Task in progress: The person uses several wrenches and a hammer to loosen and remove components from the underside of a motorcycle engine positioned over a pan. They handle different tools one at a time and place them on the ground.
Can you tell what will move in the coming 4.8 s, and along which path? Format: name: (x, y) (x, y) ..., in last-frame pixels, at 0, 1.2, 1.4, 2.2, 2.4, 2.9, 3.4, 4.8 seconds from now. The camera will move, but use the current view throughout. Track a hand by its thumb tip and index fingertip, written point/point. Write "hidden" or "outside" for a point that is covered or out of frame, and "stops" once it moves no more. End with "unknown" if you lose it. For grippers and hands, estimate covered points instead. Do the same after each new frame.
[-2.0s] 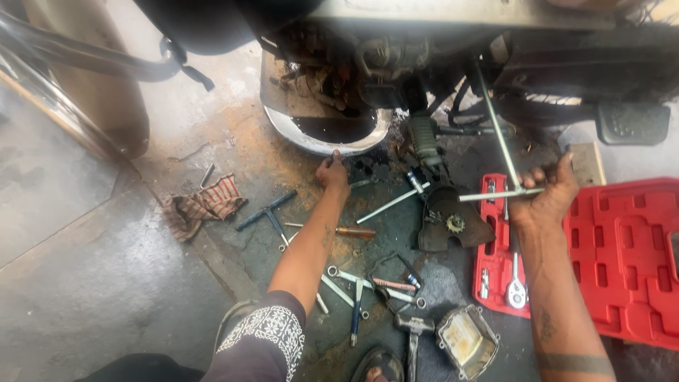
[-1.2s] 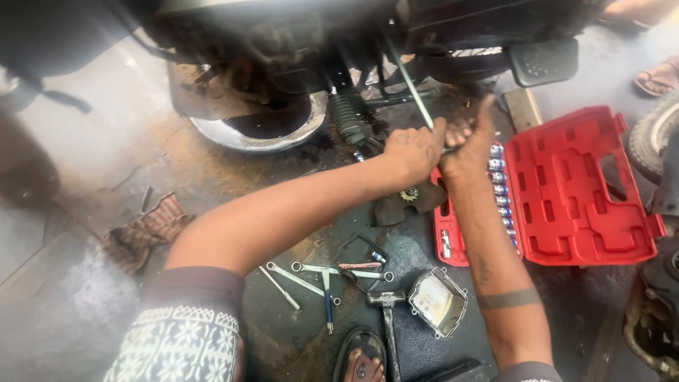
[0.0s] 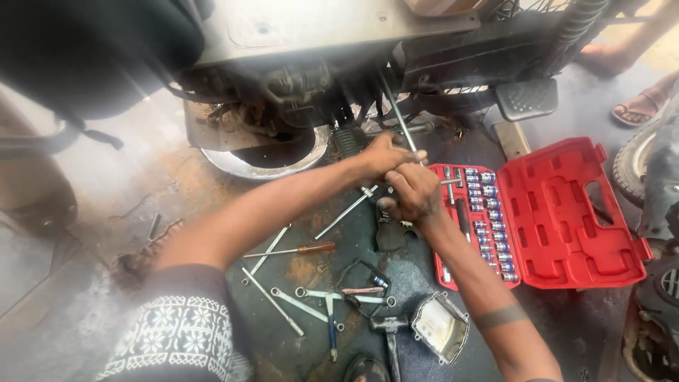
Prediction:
long silver T-handle socket wrench: (405, 129) (401, 144) (403, 146) (405, 148) (402, 147) (403, 143) (403, 149) (396, 148)
left hand: (420, 153)/(404, 144) (409, 138)/(414, 138) (409, 138)/(411, 137) (407, 132)/(410, 136) (405, 132)/(408, 136) (404, 128)/(410, 131) (398, 123)/(404, 129) (392, 120)/(404, 130)
right hand: (372, 198)/(385, 172) (420, 189)/(429, 184) (413, 190)/(430, 182) (416, 191)/(429, 183) (425, 185)/(412, 191) (436, 184)/(412, 191) (430, 186)/(418, 190) (408, 197)/(416, 191)

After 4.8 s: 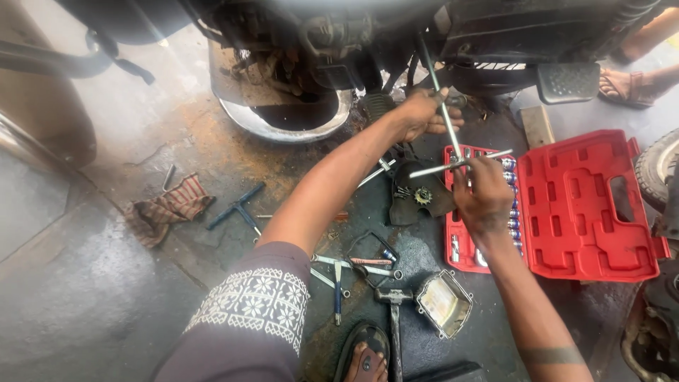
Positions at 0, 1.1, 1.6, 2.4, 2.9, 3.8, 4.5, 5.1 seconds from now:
left hand: (444, 87)/(453, 101) (437, 92)/(441, 101) (435, 92)/(442, 102) (451, 101)/(453, 106) (447, 102)/(450, 106) (440, 93)/(444, 103) (440, 89)/(440, 99) (435, 85)/(440, 98)
right hand: (458, 172)/(469, 166) (475, 174)/(456, 175) (456, 176)/(448, 179) (461, 178)/(475, 172) (461, 169)/(457, 175) (471, 173)/(451, 173) (463, 178)/(470, 170) (465, 174)/(454, 179)

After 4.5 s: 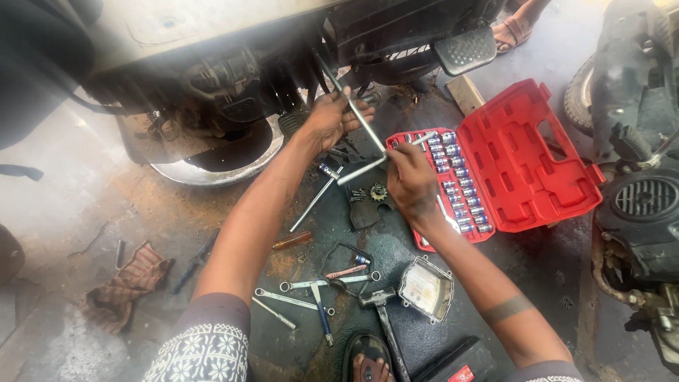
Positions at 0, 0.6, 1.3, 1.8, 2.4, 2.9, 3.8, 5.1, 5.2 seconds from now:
long silver T-handle socket wrench: (363, 122) (358, 120) (361, 124) (341, 111) (351, 114) (364, 125) (365, 125) (356, 127) (356, 126)
left hand: (347, 85)/(352, 94) (342, 83)/(352, 93) (339, 84)/(353, 91) (326, 75)/(340, 86) (289, 73)/(302, 36) (303, 57)/(304, 52) (324, 73)/(321, 76) (318, 248)/(319, 241) (332, 207)/(332, 203)
right hand: (389, 161)/(392, 152) (391, 157)/(384, 164) (366, 180)/(387, 138) (353, 185)/(353, 120) (365, 139)/(372, 129) (386, 165)/(385, 160) (384, 152)/(373, 158) (385, 132)/(351, 147) (388, 132)/(357, 148)

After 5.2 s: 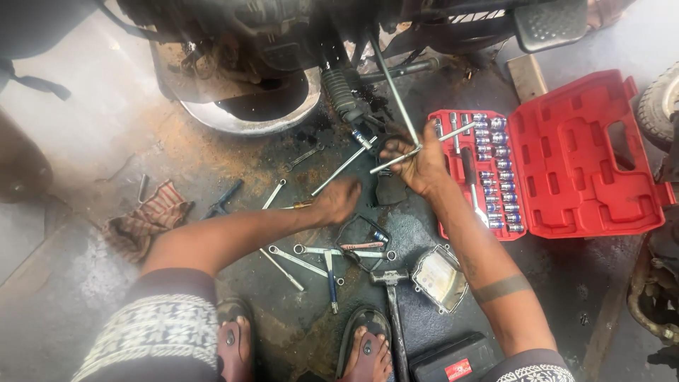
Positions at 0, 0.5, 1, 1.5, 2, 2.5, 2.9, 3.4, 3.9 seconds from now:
long silver T-handle socket wrench: (401, 107) (403, 107) (399, 102) (403, 93) (405, 83) (411, 121) (401, 119) stops
left hand: (358, 187)/(359, 184) (401, 167)/(392, 165) (417, 162)/(404, 166) (438, 162)/(435, 155) (395, 136)/(406, 126) (406, 133)/(418, 133) (401, 136)/(411, 131) (399, 127)/(409, 128) (406, 129)/(403, 129)
right hand: (434, 120)/(397, 131) (467, 101)/(454, 117) (444, 112)/(453, 124) (391, 114)/(402, 132) (389, 137)/(410, 115) (379, 162)/(392, 143) (415, 150)/(418, 151) (409, 150)/(414, 150) (407, 154)/(415, 153)

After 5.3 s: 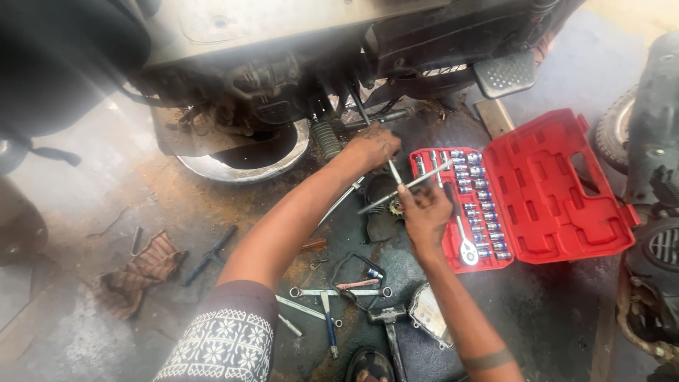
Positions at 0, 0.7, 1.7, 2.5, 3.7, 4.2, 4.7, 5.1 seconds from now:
long silver T-handle socket wrench: (383, 150) (383, 153) (379, 156) (384, 153) (391, 157) (425, 146) (431, 146) (424, 149)
left hand: (392, 155)/(390, 155) (387, 156)/(388, 155) (384, 153)/(384, 154) (386, 144)/(386, 149) (396, 158)/(398, 161) (427, 154)/(431, 155) (431, 152)/(438, 152) (426, 153)/(428, 154)
right hand: (401, 189)/(410, 184) (403, 197)/(412, 185) (404, 197)/(411, 190) (403, 195)/(412, 188) (405, 198)/(411, 193) (440, 194)/(445, 187) (441, 193)/(452, 186) (437, 193)/(442, 186)

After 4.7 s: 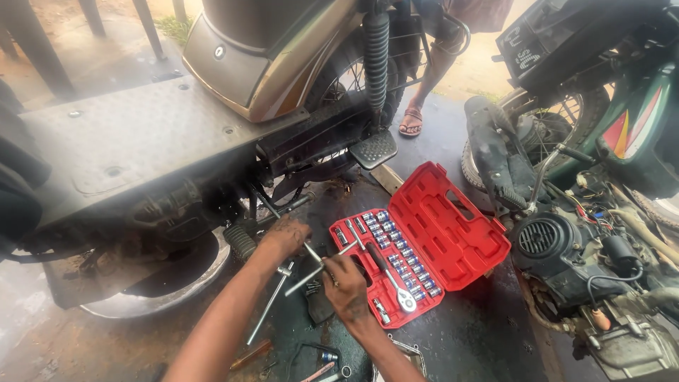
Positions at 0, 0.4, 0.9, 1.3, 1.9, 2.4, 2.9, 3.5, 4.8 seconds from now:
long silver T-handle socket wrench: (299, 237) (295, 241) (280, 252) (280, 259) (281, 261) (283, 262) (282, 254) (269, 267) (270, 263)
left hand: (302, 241)/(308, 238) (299, 243)/(301, 243) (285, 249)/(286, 253) (283, 254)/(285, 258) (282, 253)/(284, 256) (284, 263)/(284, 260) (286, 252)/(285, 254) (274, 263)/(271, 264) (275, 251)/(278, 253)
right hand: (323, 271)/(328, 261) (320, 272)/(321, 265) (311, 285)/(310, 277) (305, 287)/(309, 280) (309, 287)/(315, 278) (312, 291)/(318, 284) (314, 284)/(321, 274) (302, 291)/(302, 289) (290, 288)/(290, 282)

